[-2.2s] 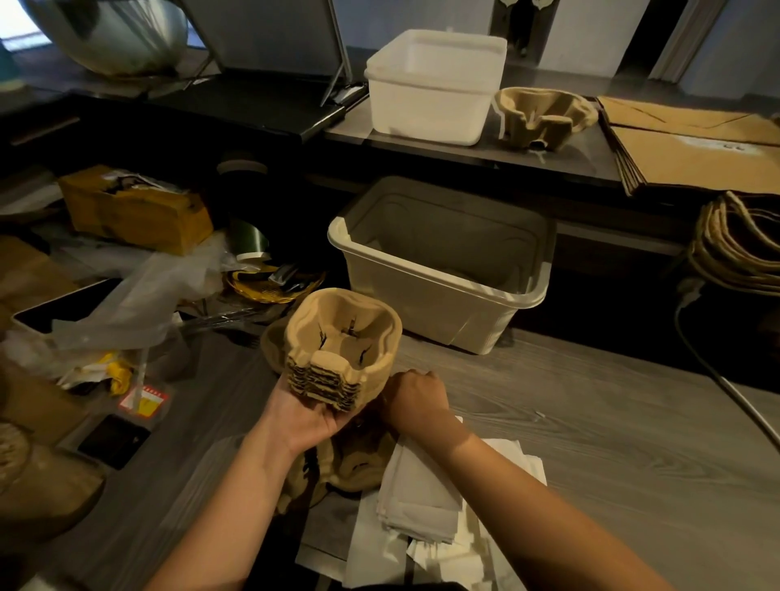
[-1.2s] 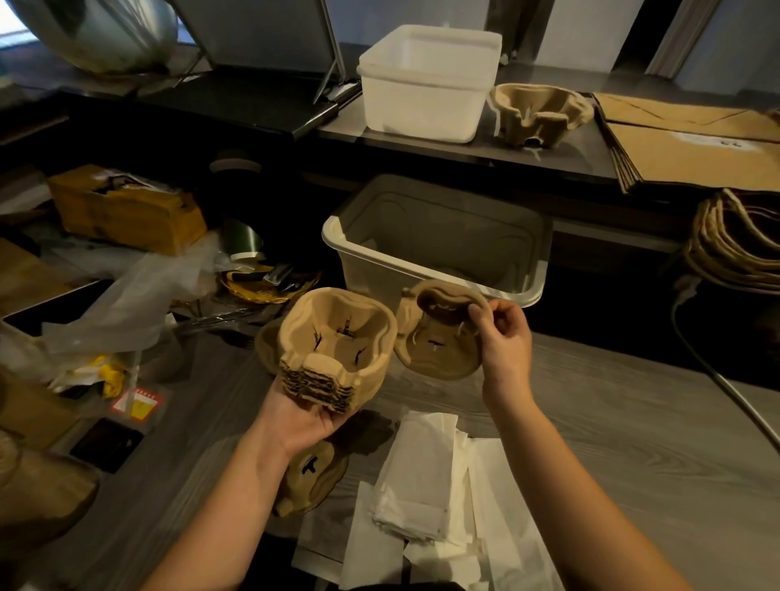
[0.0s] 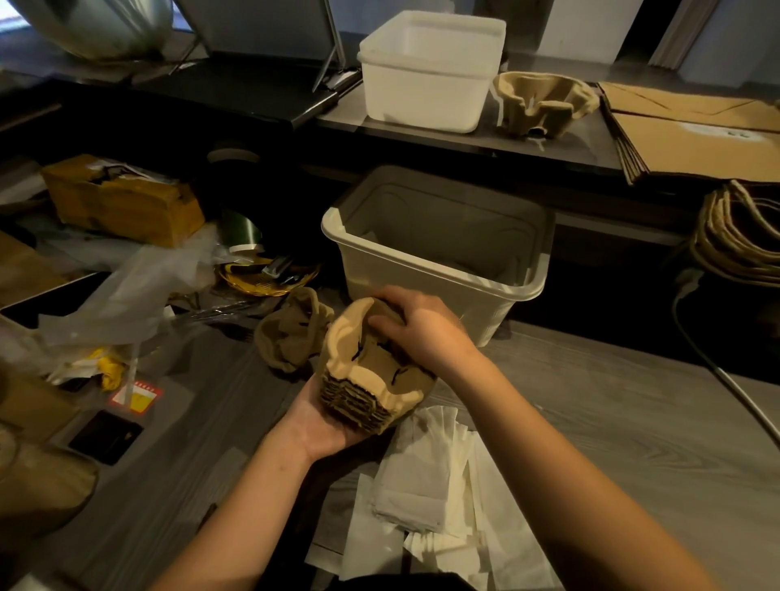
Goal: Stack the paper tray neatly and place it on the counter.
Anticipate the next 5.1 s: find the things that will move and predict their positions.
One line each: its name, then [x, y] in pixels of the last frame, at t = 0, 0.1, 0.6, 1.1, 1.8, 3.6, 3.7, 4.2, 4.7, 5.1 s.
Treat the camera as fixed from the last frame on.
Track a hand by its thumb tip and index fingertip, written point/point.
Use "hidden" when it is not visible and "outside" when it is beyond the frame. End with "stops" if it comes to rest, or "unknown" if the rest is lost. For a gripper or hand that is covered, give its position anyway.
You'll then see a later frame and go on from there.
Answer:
stack of brown pulp cup trays: [366, 380] [365, 381] [369, 376] [367, 374] [365, 374] [330, 359] [328, 359] [311, 358] [316, 356] [320, 364]
brown pulp cup tray: [291, 330] [291, 330] [291, 330] [293, 326] [313, 241] [333, 343] [332, 341] [314, 341] [319, 340] [321, 347]
brown pulp cup tray: hidden hidden hidden hidden [293, 332] hidden hidden [254, 338] [329, 295] [365, 307]
left hand: [346, 354]/[391, 371] [346, 354]/[389, 373] [340, 355]/[380, 372] [342, 360]/[388, 378] [334, 359]/[380, 381] [305, 352]/[340, 357] [305, 350]/[343, 357] [289, 357]/[319, 353] [290, 350]/[322, 357] [305, 356]/[336, 365]
right hand: [370, 312]/[361, 288] [368, 313]/[360, 291] [376, 278]/[373, 284] [309, 280]/[315, 280] [337, 238]/[338, 233] [346, 379]/[347, 350] [348, 378]/[350, 347] [333, 355]/[327, 346] [351, 331]/[347, 326] [377, 311]/[372, 280]

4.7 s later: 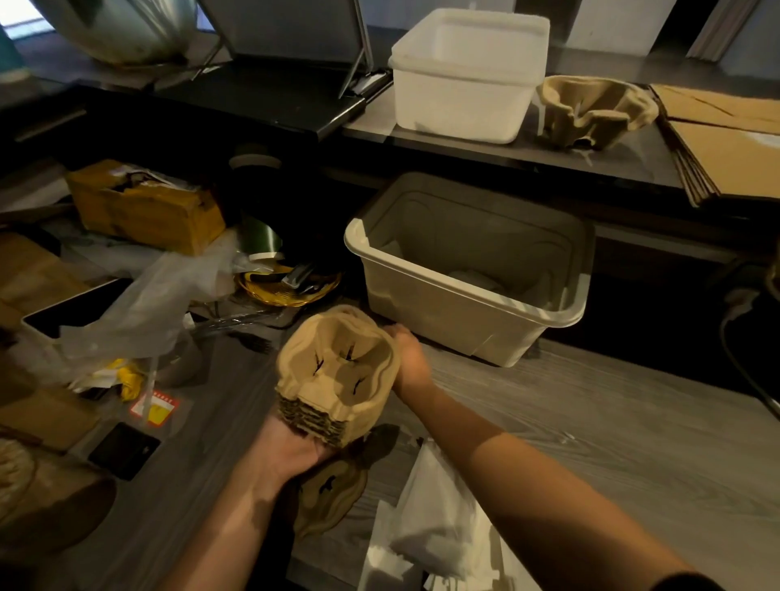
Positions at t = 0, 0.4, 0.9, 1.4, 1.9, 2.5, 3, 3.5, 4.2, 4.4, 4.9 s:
stack of brown pulp cup trays: [336, 377] [341, 389] [359, 382] [372, 364] [344, 328] [344, 310] [332, 317] [342, 319] [349, 330] [362, 330] [389, 311]
brown pulp cup tray: [351, 313] [390, 332] [390, 318] [382, 350] [351, 311] [352, 293] [339, 297] [349, 300] hidden hidden hidden
brown pulp cup tray: [329, 492] [329, 492] [329, 492] [329, 492] [329, 492] [373, 418] [398, 388] [409, 399] [408, 236] [377, 295] [396, 289]
left hand: [310, 372]/[342, 376] [326, 382]/[357, 389] [329, 371]/[365, 380] [365, 369]/[388, 360] [327, 333]/[351, 333] [334, 311]/[360, 316] [322, 316]/[349, 320] [330, 324]/[359, 322] [325, 326]/[364, 331] [340, 321]/[387, 329] [352, 315]/[399, 326]
right hand: [372, 348]/[368, 342] [402, 332]/[396, 298] [431, 320]/[433, 285] [388, 377]/[400, 352] [346, 497]/[338, 455] [371, 412]/[361, 363] [390, 397]/[411, 345] [408, 367]/[411, 352] [442, 265]/[430, 253] [430, 301]/[410, 295] [468, 287]/[454, 255]

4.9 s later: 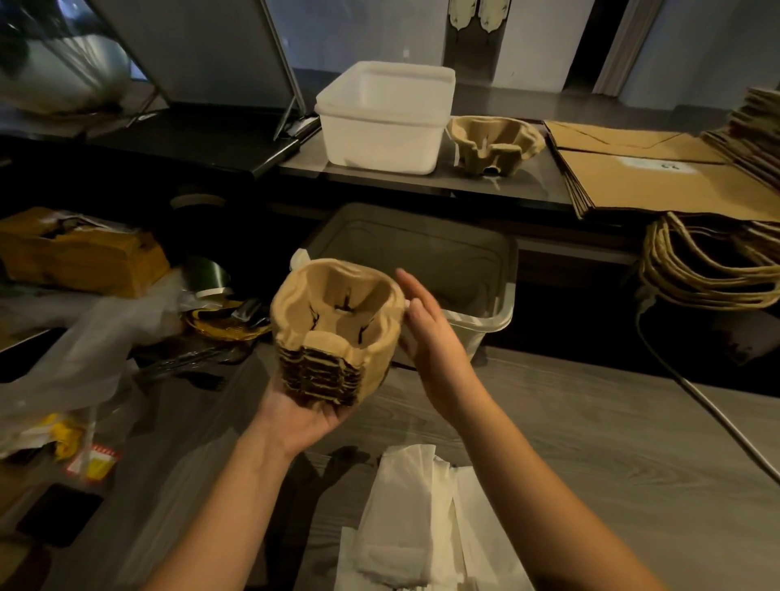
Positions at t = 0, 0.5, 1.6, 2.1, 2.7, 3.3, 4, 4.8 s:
stack of brown pulp cup trays: [336, 331] [401, 301] [513, 93] [519, 92] [514, 120] [521, 118] [501, 120] [506, 119]
brown pulp cup tray: [339, 310] [421, 275] [536, 27] [534, 23] [527, 61] [536, 62] [515, 66] [524, 68]
left hand: [300, 339]/[347, 344] [350, 294]/[362, 281] outside [514, 13]/[480, 6] [506, 64]/[470, 55] [498, 10]/[470, 2] [453, 65]/[450, 59] [502, 33]/[482, 13]
right hand: [398, 300]/[386, 273] [459, 279]/[429, 287] [589, 6]/[575, 2] [566, 13]/[551, 30] [552, 54]/[529, 70] [573, 62]/[554, 59] [557, 61]/[526, 68] [585, 50]/[549, 71]

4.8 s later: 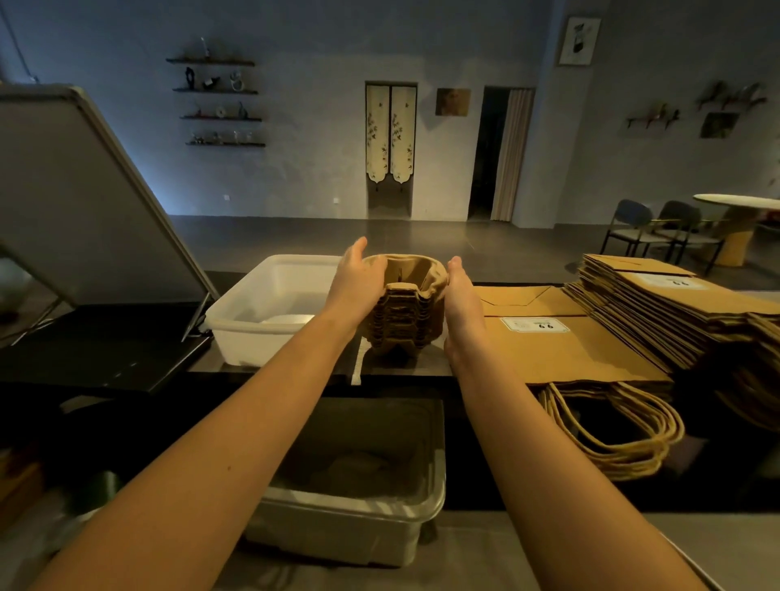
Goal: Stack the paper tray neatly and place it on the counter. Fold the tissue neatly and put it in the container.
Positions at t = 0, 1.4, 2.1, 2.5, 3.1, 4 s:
stack of brown pulp cup trays: [403, 302] [404, 347] stops
left hand: [381, 252]/[365, 233] outside outside outside [404, 587]/[355, 541] [377, 579]/[356, 545]
right hand: [450, 258]/[429, 266] outside outside outside outside/[482, 574] outside/[456, 590]

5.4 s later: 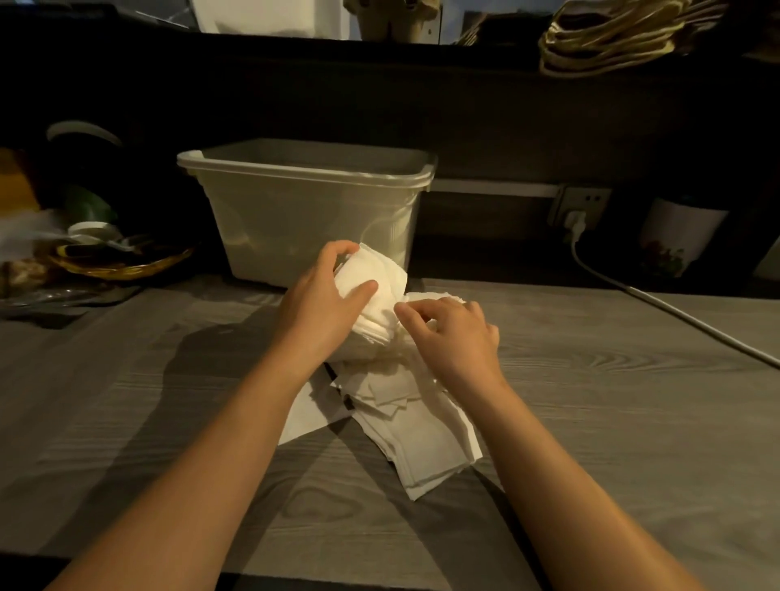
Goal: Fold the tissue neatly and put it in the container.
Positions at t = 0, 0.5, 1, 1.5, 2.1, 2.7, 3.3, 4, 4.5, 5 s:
loose pile of white tissues: [384, 380] [406, 423] stops
bundle of folded white tissues: [372, 286] [431, 274] [449, 299] [444, 311] [470, 325] [465, 338] [447, 351] [449, 368] [468, 351] [454, 339]
folded white tissue: hidden hidden hidden [336, 311] [350, 307] [364, 302] [341, 288] [474, 313] [478, 333] hidden
left hand: [372, 274]/[357, 241] [429, 286]/[408, 223] [430, 303]/[435, 242] [424, 258]/[433, 271] [373, 231]/[369, 214] [374, 321]/[361, 288] [319, 265]/[320, 281] [459, 338]/[491, 300] [462, 369]/[500, 341] [445, 297]/[448, 287]
right hand: [399, 297]/[398, 300] [437, 268]/[415, 266] [448, 266]/[424, 271] [455, 258]/[424, 277] [486, 288]/[467, 293] [480, 297]/[466, 304] [459, 311]/[436, 319] [457, 318]/[416, 316] [502, 291]/[428, 307] [441, 306]/[424, 300]

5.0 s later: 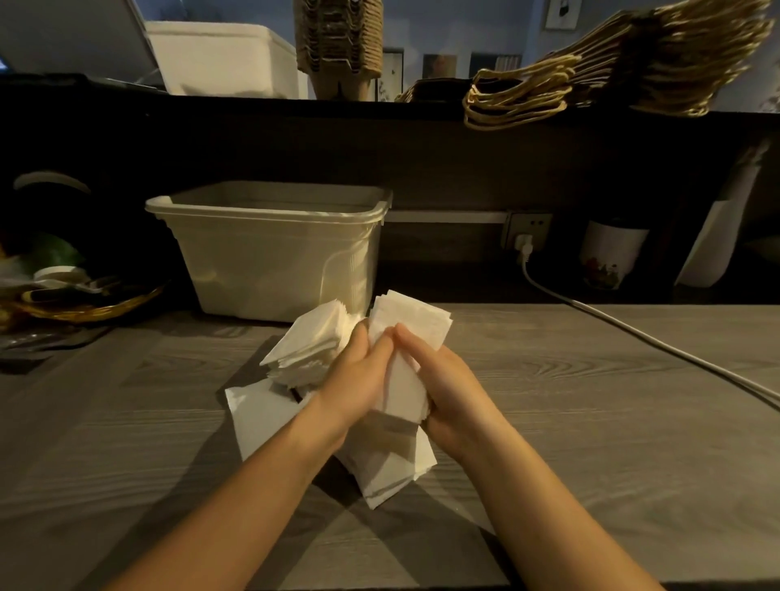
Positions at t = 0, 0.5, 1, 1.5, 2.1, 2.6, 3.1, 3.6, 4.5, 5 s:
bundle of folded white tissues: [405, 356] [395, 342] [391, 364] [401, 363] [408, 367] [405, 370] [399, 374] [393, 379] [390, 380] [395, 389]
folded white tissue: [305, 333] [305, 333] [305, 333] [305, 333] [320, 335] [310, 335] [308, 340] [309, 331] [278, 295] [411, 340]
left hand: [393, 318]/[396, 309] [383, 301]/[378, 283] [370, 312]/[389, 318] [341, 281]/[358, 280] [324, 345]/[324, 321] [296, 341]/[314, 325] [299, 342]/[316, 322] [299, 311]/[286, 346] [259, 287]/[266, 300] [382, 341]/[416, 318]
right hand: [390, 327]/[378, 322] [388, 335]/[383, 315] [369, 370]/[361, 346] [394, 344]/[392, 321] [408, 347]/[407, 348] [404, 347]/[405, 347] [396, 351]/[394, 349] [393, 351]/[384, 356] [390, 356]/[381, 362] [393, 341]/[369, 341]

